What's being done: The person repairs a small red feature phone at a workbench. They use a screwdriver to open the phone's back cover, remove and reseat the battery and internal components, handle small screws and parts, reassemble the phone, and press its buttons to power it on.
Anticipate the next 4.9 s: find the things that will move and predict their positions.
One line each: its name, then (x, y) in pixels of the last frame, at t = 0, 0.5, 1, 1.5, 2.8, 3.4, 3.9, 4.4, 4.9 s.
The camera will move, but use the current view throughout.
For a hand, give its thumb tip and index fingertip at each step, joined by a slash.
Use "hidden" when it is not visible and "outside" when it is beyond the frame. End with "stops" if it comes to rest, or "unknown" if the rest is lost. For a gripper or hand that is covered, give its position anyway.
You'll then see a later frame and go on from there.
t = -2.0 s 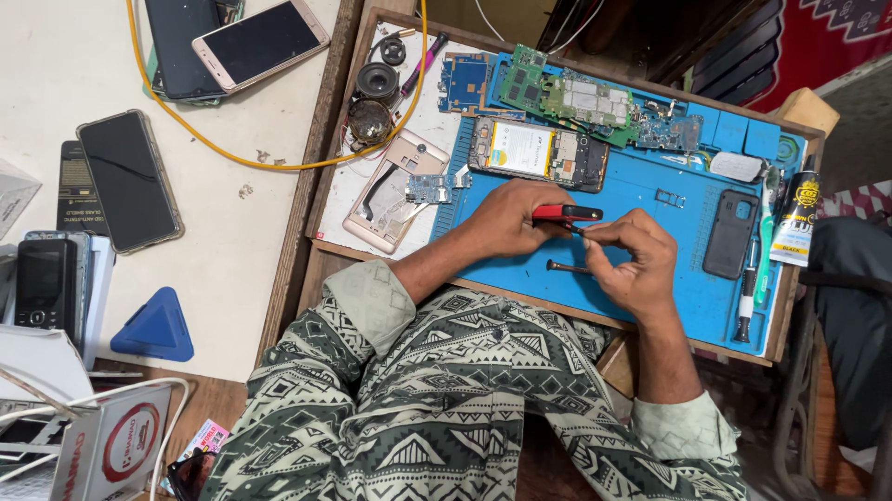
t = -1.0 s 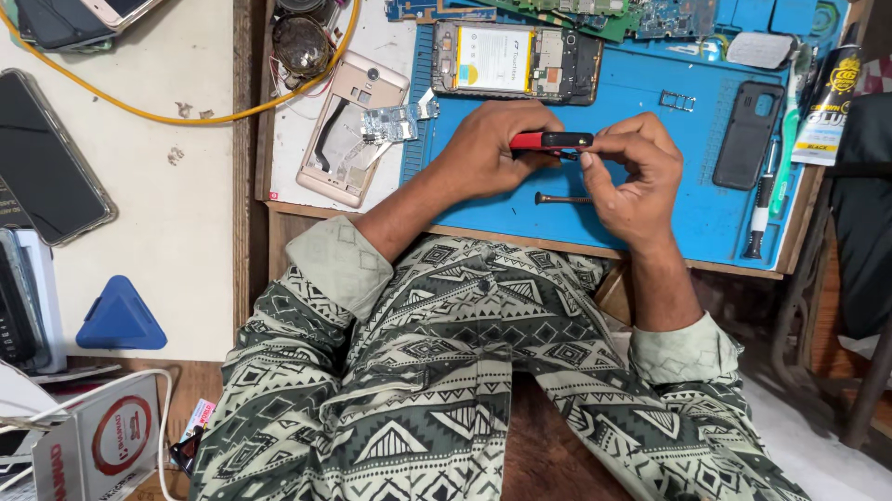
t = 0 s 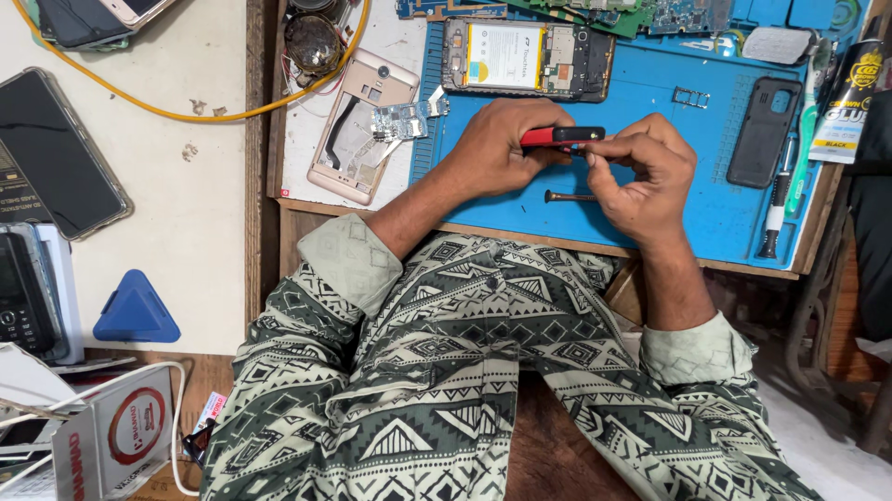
red feature phone: (562, 136) (567, 125) (566, 122) (561, 128) (568, 123) stops
left hand: (565, 162)/(572, 137) (564, 155)/(572, 124) (569, 154)/(573, 124) (566, 157)/(571, 132) (568, 154)/(572, 128) (567, 154)/(570, 127) (569, 153)/(575, 123) stops
right hand: (591, 154)/(596, 148) (602, 133)/(611, 130) (602, 140)/(604, 133) (597, 147)/(598, 140) (599, 142)/(601, 136) (597, 141)/(601, 135) (599, 143)/(604, 138) (600, 150)/(604, 142) (602, 141)/(608, 131)

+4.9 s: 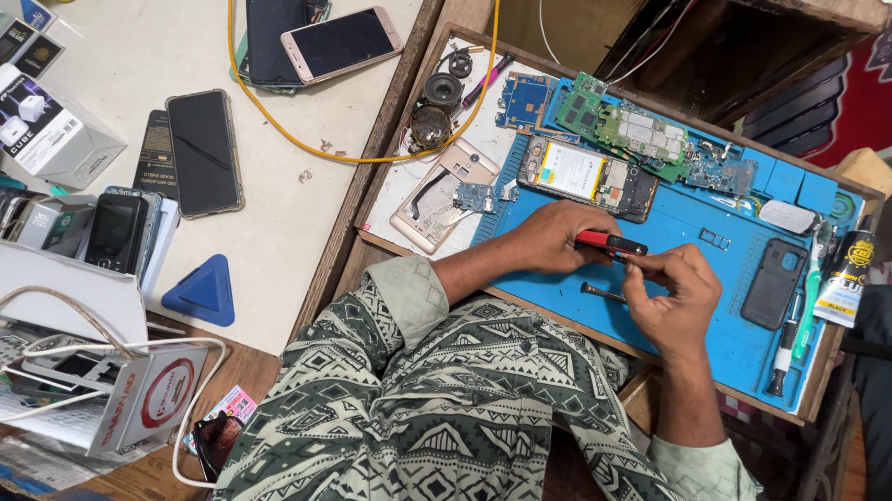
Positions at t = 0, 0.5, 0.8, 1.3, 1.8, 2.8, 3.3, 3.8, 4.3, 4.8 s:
red feature phone: (610, 244) (588, 227) (590, 226) (585, 228) (583, 228) (585, 227) (587, 225) (578, 217) (580, 203) (599, 223)
small black phone battery: (616, 257) (604, 242) (606, 243) (603, 244) (603, 245) (605, 244) (607, 242) (602, 248) (674, 235) (597, 235)
black phone back cover: (774, 284) (774, 284) (774, 284) (774, 284) (774, 284) (725, 252) stops
small metal blade: hidden (658, 262) (695, 236) stops
black and white screwdriver: (786, 347) (786, 347) (786, 347) (780, 336) (774, 326) (752, 323) (741, 321) stops
left hand: (602, 264)/(617, 242) (603, 255)/(602, 233) (604, 254)/(609, 233) (601, 255)/(604, 234) (600, 256)/(602, 238) (604, 254)/(603, 237) (605, 253)/(606, 235) (602, 257)/(602, 238) (589, 195)/(608, 216) (576, 193)/(614, 231)
right hand: (633, 264)/(639, 257) (663, 264)/(671, 262) (724, 260)/(733, 261) (736, 315)/(777, 303) (732, 320)/(765, 319) (706, 296)/(715, 276) (756, 312)/(762, 295) (639, 278)/(660, 260) (663, 237)/(670, 230) (602, 240)/(615, 225)

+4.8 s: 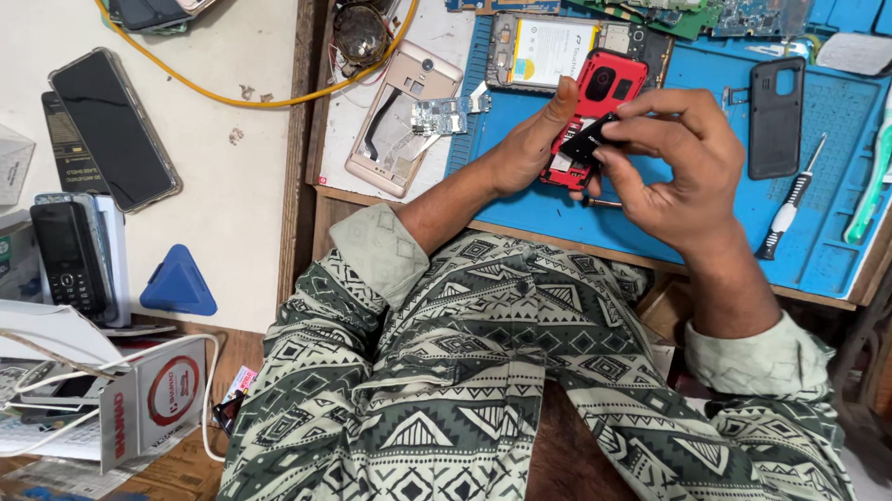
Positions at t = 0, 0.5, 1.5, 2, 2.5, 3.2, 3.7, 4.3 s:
red feature phone: (594, 118) (586, 113) (603, 121) (628, 106) (631, 88) (611, 115) stops
left hand: (556, 87)/(617, 121) (546, 73)/(607, 109) (606, 125)/(633, 91) (627, 130)/(640, 79) (629, 117)/(640, 73) (617, 125)/(624, 62) (620, 118)/(639, 87) (621, 125)/(645, 89)
right hand: (597, 144)/(611, 123) (566, 172)/(588, 129) (598, 167)/(645, 142) (686, 120)/(695, 107) (661, 119)/(655, 113) (634, 132)/(632, 131) (641, 131)/(638, 119) (635, 136)/(637, 123)

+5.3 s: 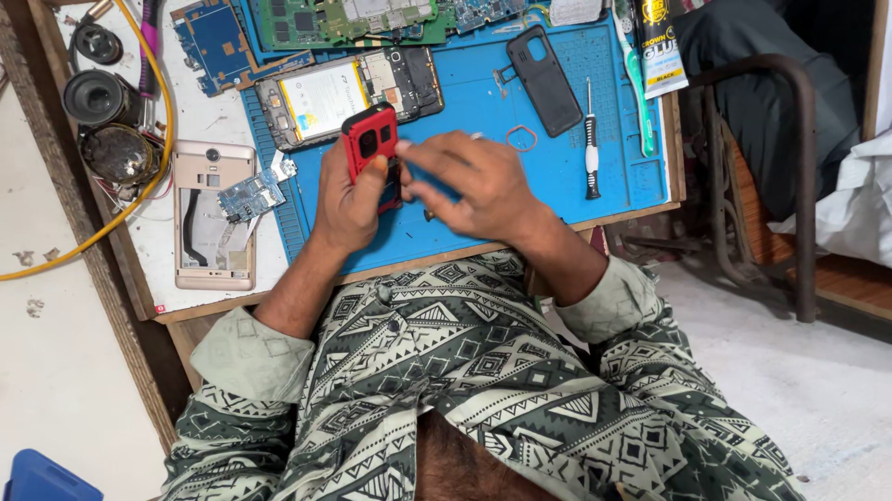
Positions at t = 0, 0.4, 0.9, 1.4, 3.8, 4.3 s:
red feature phone: (372, 157) (366, 153) (367, 154) (399, 160) (391, 155) (404, 155)
small black phone battery: (389, 182) (384, 178) (384, 178) hidden hidden (404, 161)
black phone back cover: (544, 81) (538, 79) (539, 88) (540, 96) (562, 65) (562, 65)
left hand: (381, 157)/(395, 146) (375, 150)/(391, 144) (377, 149)/(392, 146) (411, 164)/(418, 157) (416, 180)/(411, 142) (424, 179)/(418, 140)
right hand: (416, 178)/(409, 139) (528, 119)/(559, 84) (652, 69)/(674, 60) (532, 134)/(561, 113) unknown

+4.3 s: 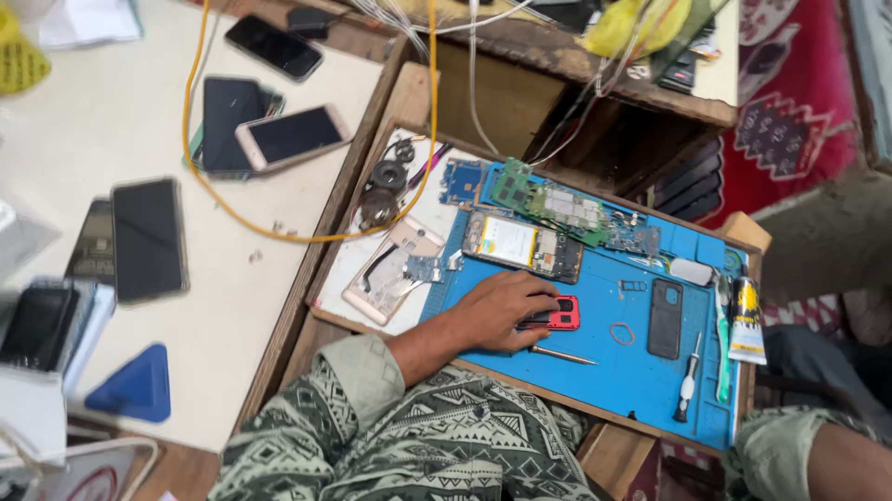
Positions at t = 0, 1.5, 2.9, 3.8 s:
red feature phone: (548, 313) (558, 294) (553, 299) (553, 299)
small black phone battery: (537, 317) hidden (545, 299) (545, 299)
left hand: (542, 339)/(554, 309) (553, 310)/(560, 290) (126, 189)/(108, 173) (10, 233)/outside
right hand: (822, 348)/(843, 329) (575, 295)/(576, 284) (589, 325)/(590, 314) (576, 331)/(576, 318)

